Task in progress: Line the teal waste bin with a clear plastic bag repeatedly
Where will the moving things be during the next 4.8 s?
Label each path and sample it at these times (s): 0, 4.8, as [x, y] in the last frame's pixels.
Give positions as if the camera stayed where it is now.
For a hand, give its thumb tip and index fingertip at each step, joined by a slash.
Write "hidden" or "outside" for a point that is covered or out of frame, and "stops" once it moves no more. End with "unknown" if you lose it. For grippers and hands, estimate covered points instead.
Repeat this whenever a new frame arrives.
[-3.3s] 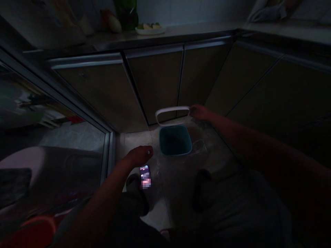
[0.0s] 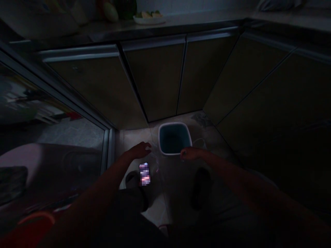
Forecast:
clear plastic bag: [175, 165] [178, 142]
left hand: [151, 151]/[151, 148] [139, 153]/[141, 119]

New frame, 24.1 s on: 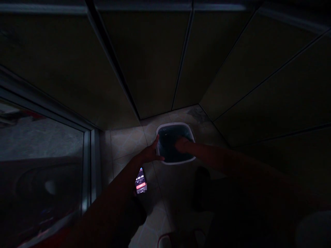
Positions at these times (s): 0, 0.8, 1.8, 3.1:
left hand: [165, 160]/[158, 138] [166, 151]/[160, 135] [152, 130]/[135, 102] [164, 189]/[169, 164]
right hand: [179, 148]/[176, 148] [213, 151]/[206, 142] [204, 131]/[207, 108] unknown

